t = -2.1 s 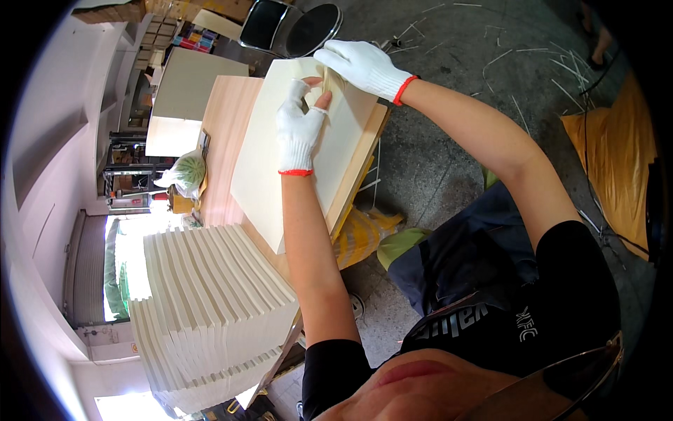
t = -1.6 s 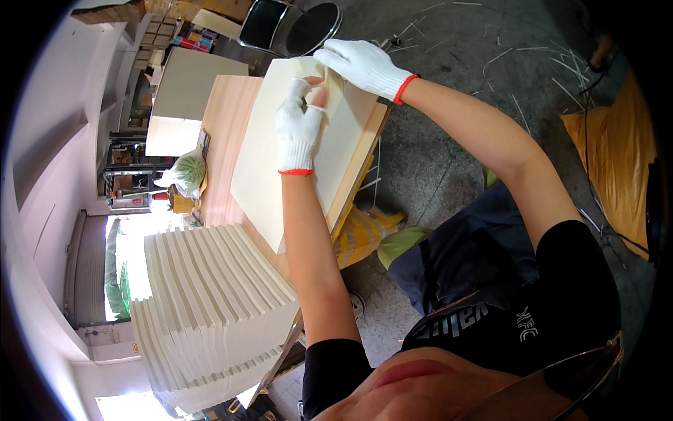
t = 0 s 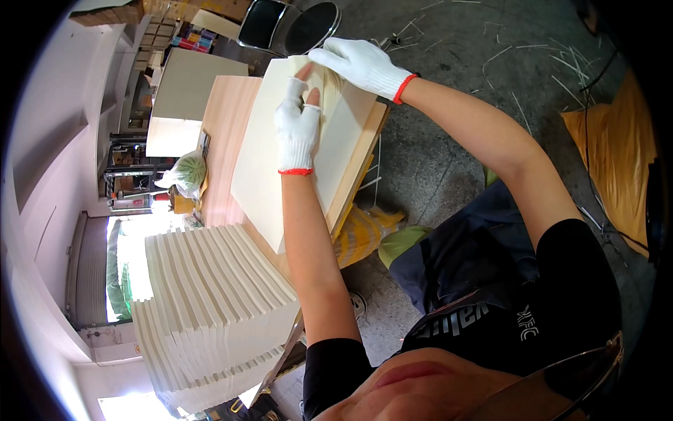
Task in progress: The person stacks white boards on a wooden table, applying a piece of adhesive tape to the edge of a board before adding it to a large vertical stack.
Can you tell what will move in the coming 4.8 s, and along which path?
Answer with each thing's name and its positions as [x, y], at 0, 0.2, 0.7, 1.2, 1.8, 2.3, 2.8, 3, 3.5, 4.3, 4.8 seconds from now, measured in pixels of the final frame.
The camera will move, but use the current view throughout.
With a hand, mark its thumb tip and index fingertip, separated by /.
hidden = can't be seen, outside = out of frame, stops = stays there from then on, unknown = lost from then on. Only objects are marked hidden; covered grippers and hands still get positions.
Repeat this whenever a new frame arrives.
right hand: [321, 57]/[333, 62] [319, 56]/[330, 60] [322, 57]/[335, 61] [322, 57]/[336, 61] [322, 56]/[335, 60] [332, 67]/[344, 56] [327, 58]/[330, 59] stops

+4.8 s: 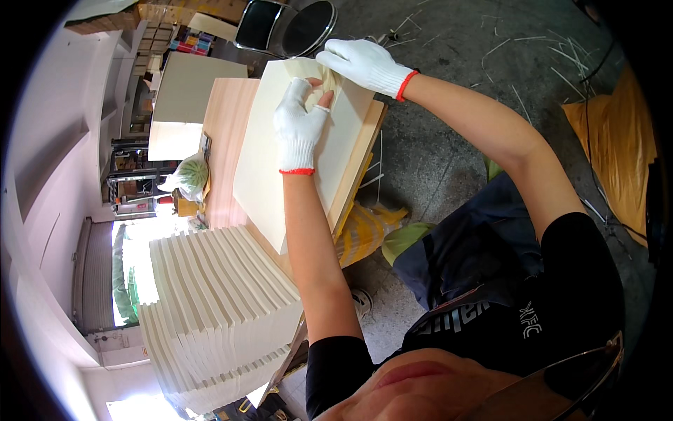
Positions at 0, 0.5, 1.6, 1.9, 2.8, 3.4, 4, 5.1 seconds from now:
bundle of white paper boards: [281, 148] [277, 146] [178, 214] [176, 224] [185, 148] [165, 285] [174, 294] [173, 293]
left hand: [330, 94]/[317, 85] [321, 92]/[315, 82] [159, 246]/[150, 242] [160, 261]/[152, 256] [124, 280]/[76, 290] [169, 365]/[163, 361] [199, 364]/[188, 361] [195, 370]/[190, 362]
right hand: [325, 60]/[327, 60] [335, 87]/[339, 67] [298, 220]/[280, 187] [297, 255]/[271, 219] [147, 189]/[123, 143] [150, 289]/[146, 270] [170, 328]/[165, 317] [175, 324]/[167, 316]

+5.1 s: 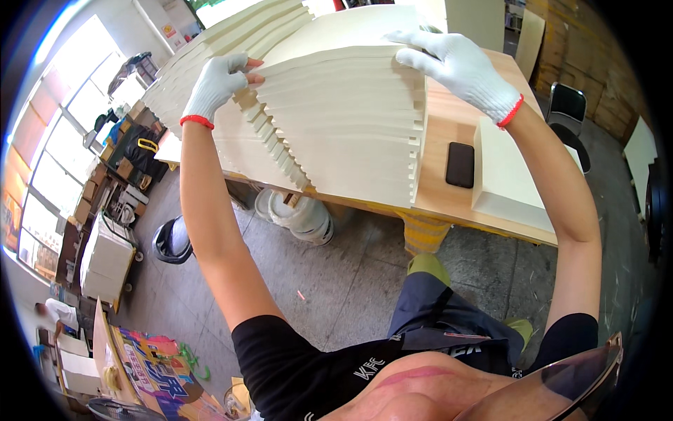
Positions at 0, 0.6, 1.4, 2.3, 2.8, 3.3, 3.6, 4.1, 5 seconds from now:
bundle of white paper boards: [339, 36] [481, 46] stops
left hand: [251, 77]/[258, 67] [267, 49]/[257, 40] [562, 192]/[568, 191] [573, 205]/[582, 195] [572, 208]/[580, 199] [571, 205]/[577, 201] [574, 203]/[581, 199] [578, 202]/[584, 197] [576, 194]/[583, 193]
right hand: [403, 57]/[392, 41] [405, 101]/[405, 58] [581, 203]/[587, 203] [595, 205]/[588, 206] [593, 203]/[588, 203] [593, 204]/[587, 205] [591, 202]/[585, 205] [591, 202]/[584, 206] [583, 214]/[586, 223]

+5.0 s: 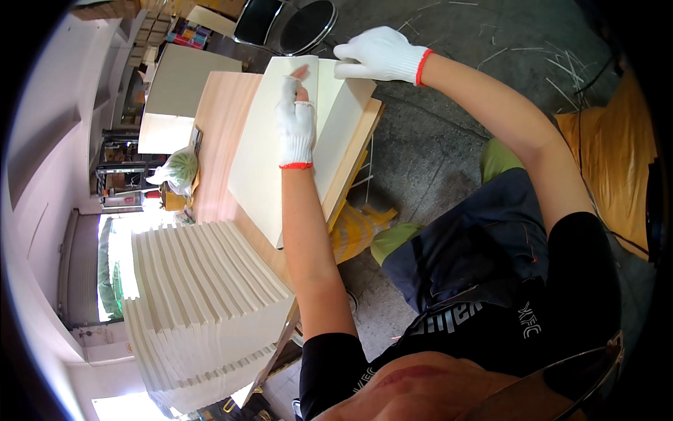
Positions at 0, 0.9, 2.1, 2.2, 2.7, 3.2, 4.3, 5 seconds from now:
left hand: [303, 88]/[308, 69] [323, 88]/[318, 72] [329, 92]/[319, 78] [328, 91]/[318, 78] [331, 92]/[321, 82] [320, 88]/[320, 78] [311, 89]/[317, 76] [317, 86]/[313, 70]
right hand: [336, 70]/[355, 59] [323, 54]/[336, 60] [323, 57]/[335, 61] [324, 56]/[335, 61] [324, 56]/[336, 62] [324, 56]/[338, 61] [316, 64]/[328, 61] [323, 59]/[328, 63]

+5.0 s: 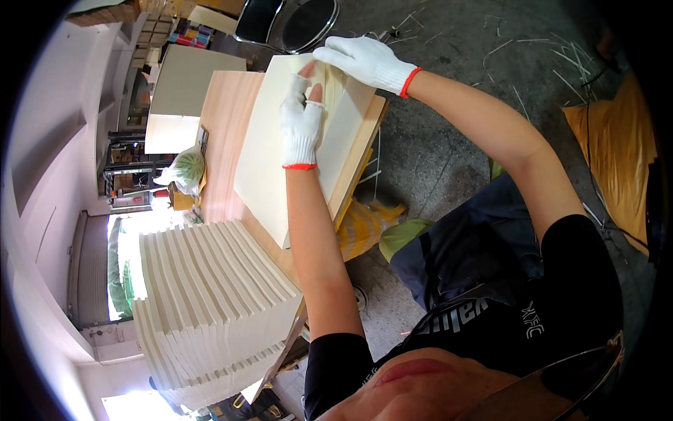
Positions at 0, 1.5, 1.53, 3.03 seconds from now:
left hand: [320, 84]/[315, 67] [333, 88]/[324, 74] [331, 87]/[323, 73] [327, 87]/[321, 71]

